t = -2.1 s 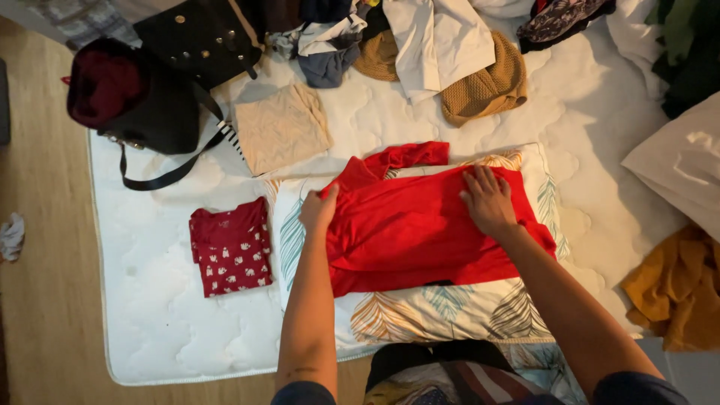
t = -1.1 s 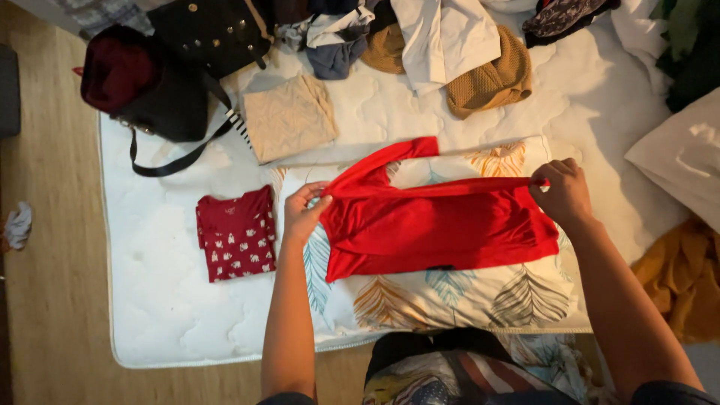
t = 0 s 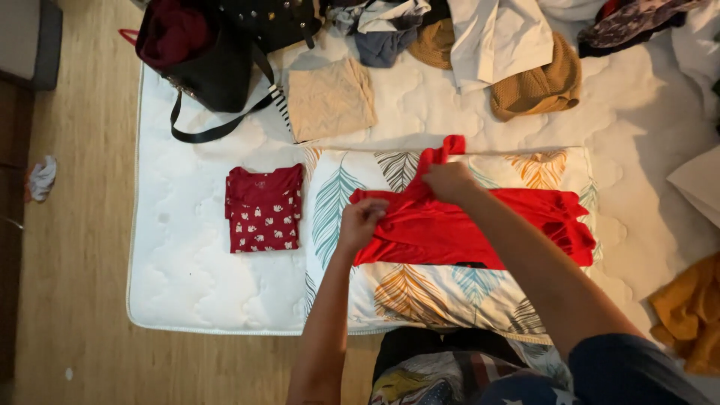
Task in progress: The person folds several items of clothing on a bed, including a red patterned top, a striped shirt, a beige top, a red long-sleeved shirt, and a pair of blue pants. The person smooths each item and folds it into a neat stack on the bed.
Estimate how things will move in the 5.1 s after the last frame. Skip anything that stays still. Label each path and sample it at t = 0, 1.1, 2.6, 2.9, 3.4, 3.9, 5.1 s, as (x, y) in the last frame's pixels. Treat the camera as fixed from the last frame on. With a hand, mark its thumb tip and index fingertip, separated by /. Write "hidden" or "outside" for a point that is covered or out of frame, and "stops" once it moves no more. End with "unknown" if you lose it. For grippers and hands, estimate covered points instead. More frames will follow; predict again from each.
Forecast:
red long-sleeved shirt: (461, 231) (459, 228) (471, 227) (463, 222) (462, 222) (462, 218) (443, 227)
left hand: (380, 212)/(386, 204) (371, 222)/(380, 213) (380, 186)/(377, 177) (356, 183)/(362, 177) (354, 189)/(352, 186) (435, 190)/(425, 176) (499, 215)/(492, 203)
right hand: (433, 187)/(429, 182) (465, 165)/(465, 159) (573, 214)/(585, 206) (571, 212)/(577, 219) (571, 214)/(567, 223) (564, 220)/(556, 218) (506, 241)/(512, 211)

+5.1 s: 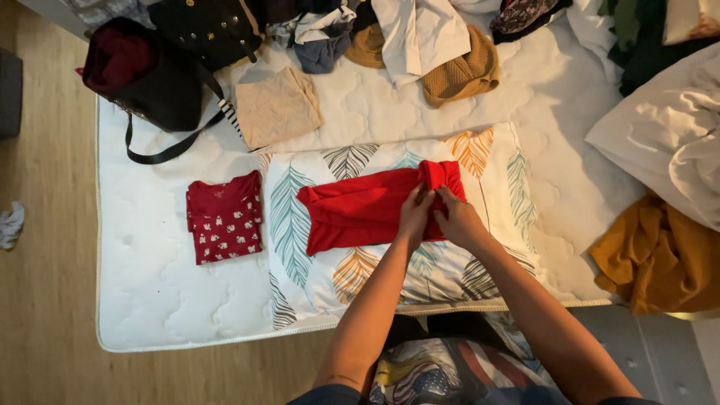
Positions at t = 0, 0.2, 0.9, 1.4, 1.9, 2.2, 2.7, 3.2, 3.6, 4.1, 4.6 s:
red long-sleeved shirt: (382, 209) (381, 207) (379, 207) (375, 209) (324, 216) (305, 218) (306, 221) (323, 179) (345, 213) stops
left hand: (431, 192)/(427, 184) (427, 192)/(424, 185) (339, 201)/(330, 185) (368, 194)/(373, 189) (353, 207)/(355, 202) (307, 211)/(313, 206) (297, 210)/(275, 205) (287, 179)/(335, 185) (341, 202)/(344, 204) (336, 190)/(333, 193) (328, 185)/(326, 193)
right hand: (437, 213)/(440, 186) (438, 212)/(433, 191) (445, 211)/(431, 196) (431, 202)/(436, 195) (343, 213)/(348, 204) (340, 214)/(350, 192) (336, 211)/(346, 213) (339, 223)/(326, 194) (346, 254)/(347, 241) (392, 196)/(398, 197) (396, 195)/(403, 198)

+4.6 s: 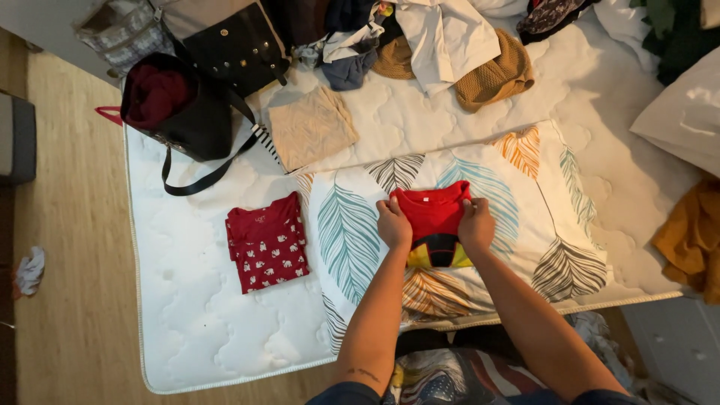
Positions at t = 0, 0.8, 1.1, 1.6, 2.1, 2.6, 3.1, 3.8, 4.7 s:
red long-sleeved shirt: (433, 224) (430, 227) (444, 235) (469, 234) (396, 250) (277, 258) (267, 259) stops
left hand: (394, 196)/(391, 205) (394, 213)/(399, 230) (398, 227)/(421, 231) (419, 235)/(427, 230) (361, 254)/(366, 257) (251, 276)/(251, 268) (272, 277)/(236, 257) (366, 242)/(343, 218) (396, 183)/(374, 166)
right hand: (466, 200)/(472, 203) (461, 200)/(461, 221) (469, 207)/(448, 218) (509, 202)/(488, 204) (434, 252)/(431, 221) (311, 264)/(295, 257) (294, 280)/(291, 264) (383, 246)/(382, 219) (417, 153)/(421, 135)

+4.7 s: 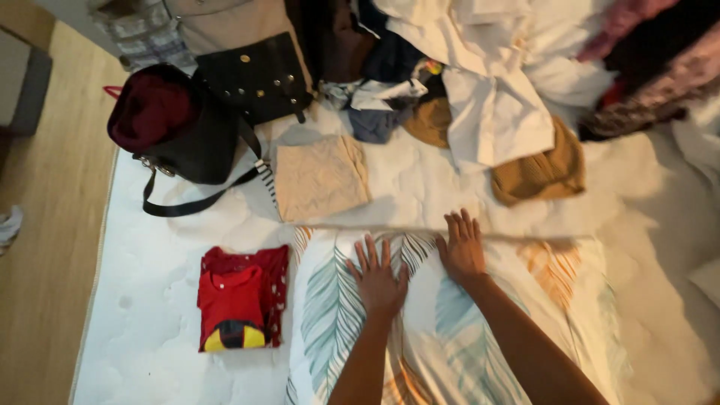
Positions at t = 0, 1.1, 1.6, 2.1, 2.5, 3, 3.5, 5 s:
blue pants: (377, 121) (382, 136) (404, 174) (394, 291) (415, 304) (432, 397) outside (466, 315)
left hand: (405, 267)/(383, 240) (396, 241)/(384, 221) (374, 240)/(375, 225) (363, 291)/(384, 290) (355, 322)/(362, 324) (462, 305)/(479, 280) (476, 362)/(470, 313) (431, 366)/(431, 335)
right hand: (438, 236)/(448, 216) (397, 166)/(398, 159) (412, 270)/(405, 253) (430, 340)/(410, 340) (478, 303)/(459, 298) (454, 344)/(446, 317) outside/(520, 377) (553, 364)/(564, 333)

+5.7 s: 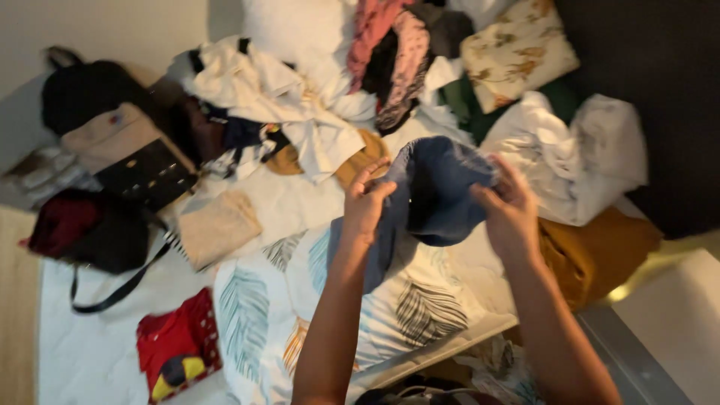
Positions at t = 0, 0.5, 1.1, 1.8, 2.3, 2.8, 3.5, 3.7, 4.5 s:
blue pants: (422, 202) (451, 241) (416, 261) (450, 245) (453, 199) (455, 207) (480, 205) (510, 175) (540, 167)
left hand: (394, 185)/(390, 164) (447, 211)/(456, 194) (388, 223)/(397, 195) (406, 198)/(425, 177) (456, 167)/(478, 140) (458, 172)/(461, 142) (491, 183)/(479, 138) (452, 226)/(440, 197) (410, 211)/(412, 206)
right hand: (479, 188)/(490, 156) (470, 224)/(504, 188) (464, 245)/(474, 219) (485, 221)/(491, 197) (468, 196)/(491, 137) (483, 187)/(474, 152) (500, 147)/(512, 150) (552, 116)/(560, 123) (624, 89)/(626, 95)

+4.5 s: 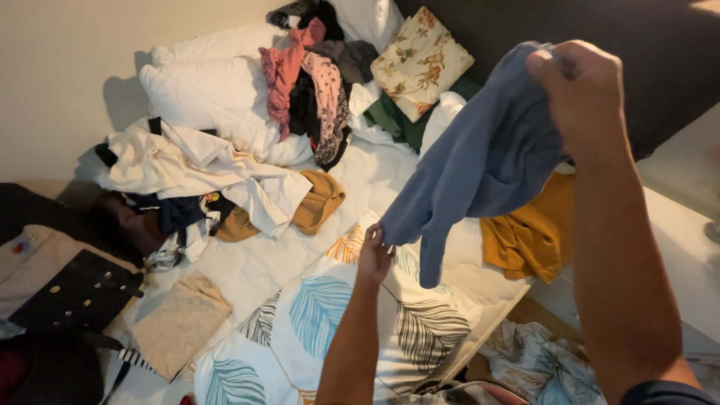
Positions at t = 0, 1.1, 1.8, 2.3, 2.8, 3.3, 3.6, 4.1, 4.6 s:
blue pants: (486, 152) (510, 151) (397, 187) (377, 231) (371, 279) (376, 271) (450, 224) (438, 196) (375, 167)
leaf-patterned pillow: (338, 326) (338, 326) (338, 326) (338, 326) (344, 345) (338, 342) (389, 284) (397, 270) (397, 270)
left hand: (380, 229)/(380, 224) (428, 245)/(427, 238) (270, 196)/(266, 185) (261, 270)/(262, 263) (296, 346)/(296, 336) (281, 308)/(273, 296) (337, 258)/(332, 239) (285, 174)/(284, 157) (215, 207)/(202, 180)
right hand: (537, 62)/(539, 67) (582, 49)/(584, 61) (511, 150)/(512, 157) (477, 217)/(476, 212) (439, 303)/(443, 296) (459, 295)/(459, 280) (530, 283)/(537, 271) (580, 171)/(587, 163) (516, 163)/(529, 149)

